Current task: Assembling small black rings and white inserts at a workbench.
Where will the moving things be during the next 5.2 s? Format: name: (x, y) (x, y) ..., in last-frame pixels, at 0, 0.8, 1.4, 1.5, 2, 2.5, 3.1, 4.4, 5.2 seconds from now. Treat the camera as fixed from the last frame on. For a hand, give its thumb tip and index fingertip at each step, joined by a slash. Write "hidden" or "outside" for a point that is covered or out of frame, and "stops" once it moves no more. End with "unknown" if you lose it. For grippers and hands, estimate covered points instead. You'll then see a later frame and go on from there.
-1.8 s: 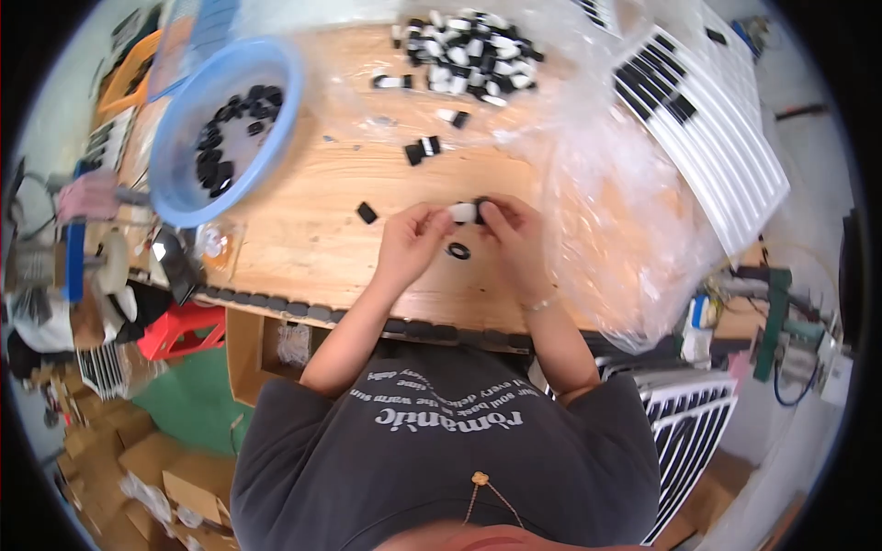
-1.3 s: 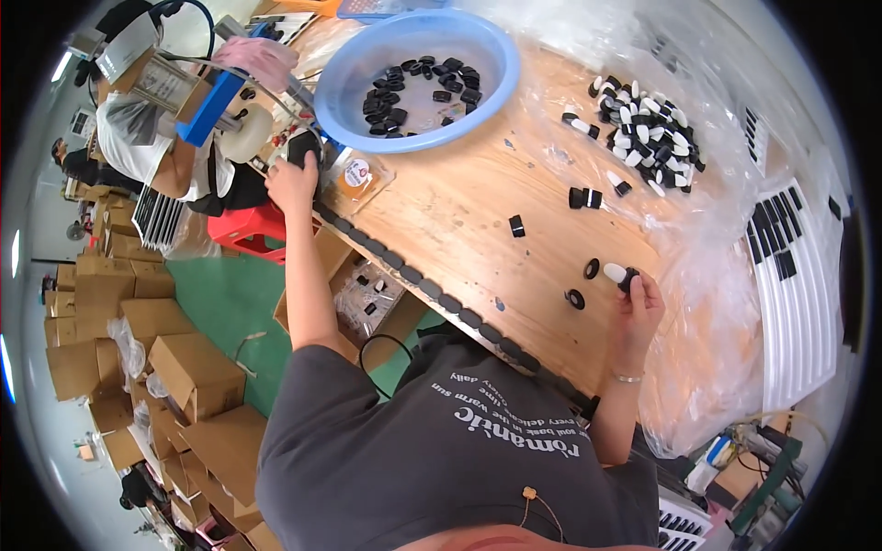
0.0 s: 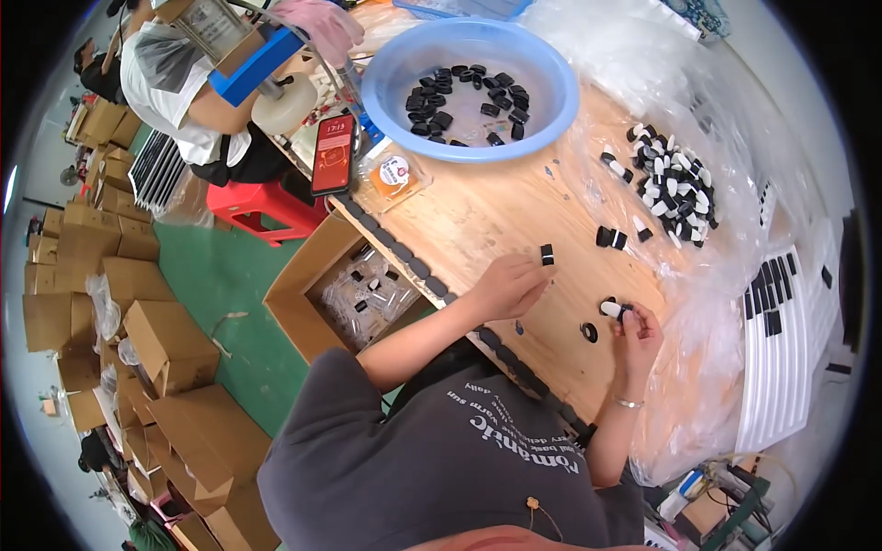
black oval ring: (609, 300) (609, 300) (598, 298) (599, 298) (608, 288) (623, 291) stops
left hand: (542, 282)/(557, 272) (572, 293)/(605, 291) (593, 298)/(608, 296) (594, 298)/(608, 296) (601, 291)/(619, 287) (614, 298)/(630, 286) (613, 297)/(628, 282) (612, 288)/(621, 286) (615, 287)/(622, 286)
right hand: (632, 310)/(633, 301) (647, 378)/(652, 368) (737, 357)/(739, 353) (737, 329)/(740, 322) (736, 328)/(737, 323) (630, 311)/(635, 301) (624, 305)/(631, 299) (624, 300)/(625, 288) (618, 305)/(625, 291)

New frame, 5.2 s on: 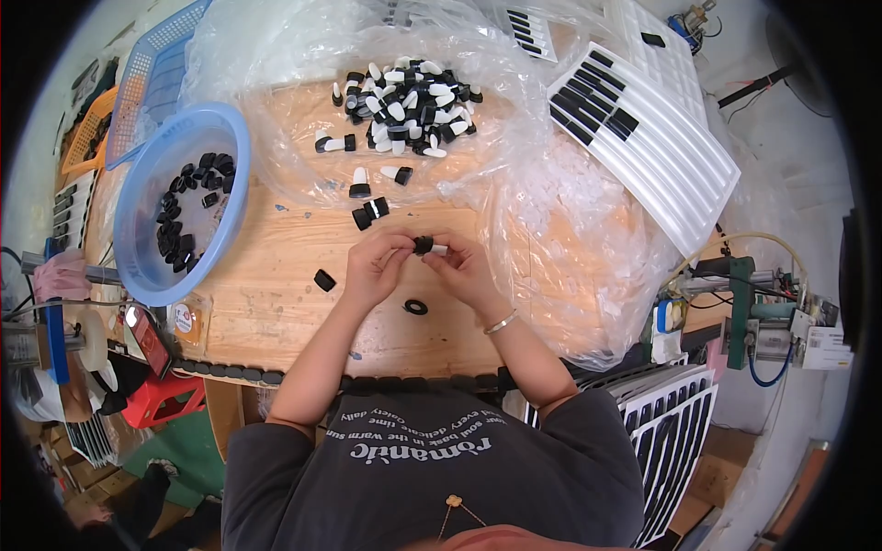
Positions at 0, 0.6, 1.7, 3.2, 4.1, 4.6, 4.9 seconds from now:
white insert: (440, 249) (433, 252) (404, 242) (407, 241) (425, 243) stops
left hand: (407, 248)/(409, 243) (401, 249)/(402, 246) (390, 239)/(393, 238) (400, 242)/(403, 239) (403, 245)/(404, 242) (396, 240)/(398, 236) (396, 241)/(398, 236)

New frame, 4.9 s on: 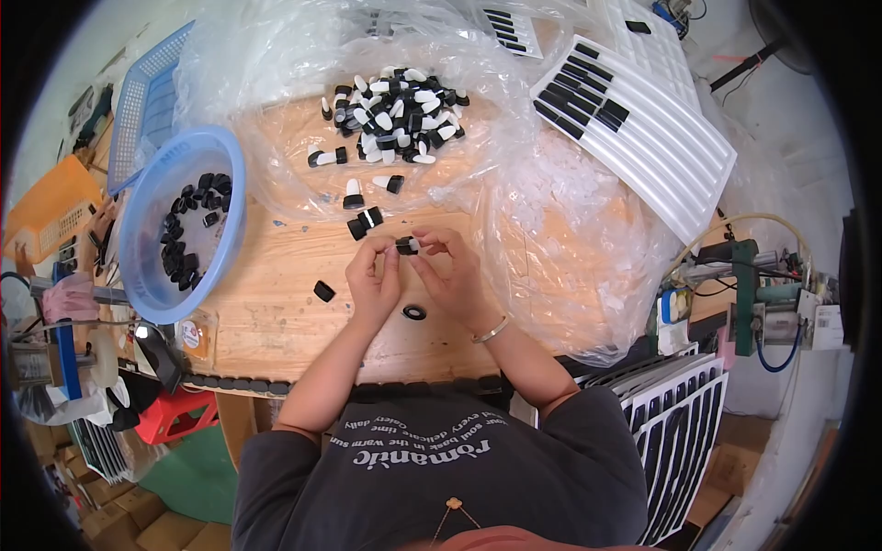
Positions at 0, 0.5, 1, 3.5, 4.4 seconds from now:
left hand: (392, 249)/(393, 244) (397, 252)/(397, 246) (405, 256)/(401, 234) (398, 260)/(402, 254) (404, 266)/(411, 257)
right hand: (416, 257)/(424, 240) (424, 251)/(425, 244) (421, 255)/(422, 251) (419, 262)/(422, 252) (419, 270)/(422, 259)

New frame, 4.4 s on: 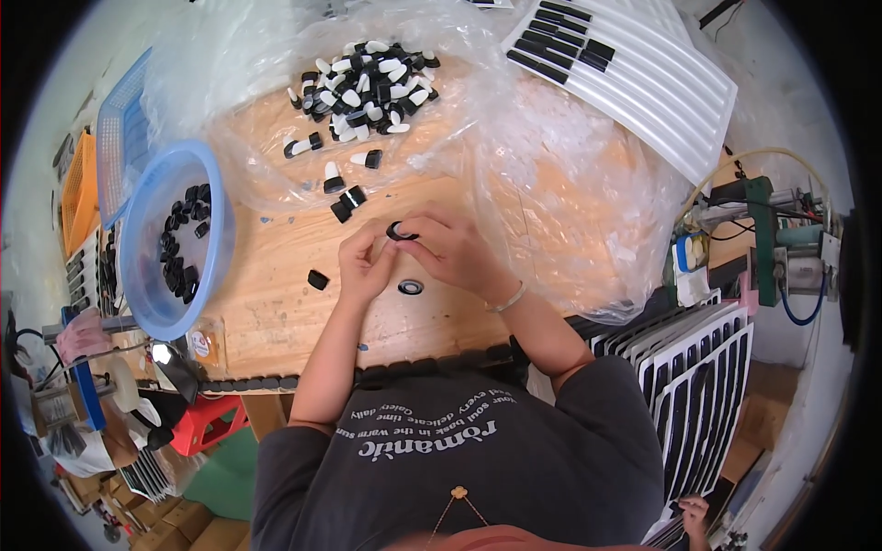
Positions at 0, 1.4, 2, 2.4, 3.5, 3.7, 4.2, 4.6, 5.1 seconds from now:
black oval ring: (400, 230) (391, 223) (380, 221) (384, 222) (379, 224) (381, 226) (399, 220) (387, 225) (387, 221)
white insert: (402, 230) hidden (380, 221) (384, 222) (379, 224) (381, 226) (399, 220) (387, 225) (387, 221)
left hand: (394, 242)/(398, 232) (391, 232)/(378, 210) (384, 230)/(369, 206) (389, 233)/(375, 207) (383, 237)/(368, 206) (381, 238)/(370, 209) (399, 236)/(386, 206) (389, 239)/(378, 209) (390, 238)/(373, 206)
right hand: (405, 244)/(405, 232) (402, 235)/(402, 227) (559, 103)/(560, 96) (552, 119)/(545, 109) (632, 217)/(637, 217) (620, 212)/(628, 210) (622, 212)/(624, 208) (626, 217)/(627, 217) (615, 195)/(617, 189)

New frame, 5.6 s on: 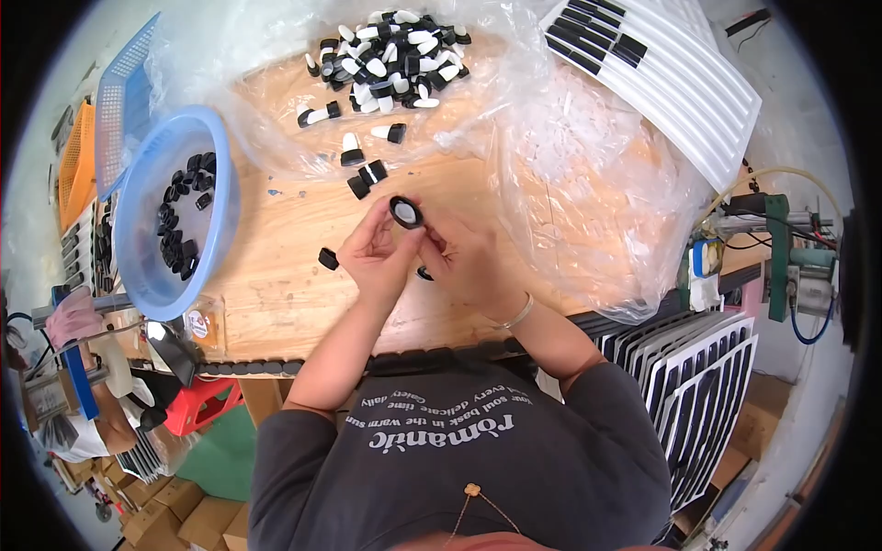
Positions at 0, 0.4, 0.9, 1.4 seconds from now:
black oval ring: (405, 212) (409, 228) (417, 231) (419, 231)
white insert: (405, 212) (409, 228) (416, 231) (418, 231)
left hand: (413, 228)/(389, 191) (421, 248)/(401, 205) (424, 234)/(395, 205) (427, 234)/(403, 209)
right hand: (419, 237)/(413, 214) (417, 248)/(412, 232) (453, 224)/(467, 214) (438, 241)/(453, 232)

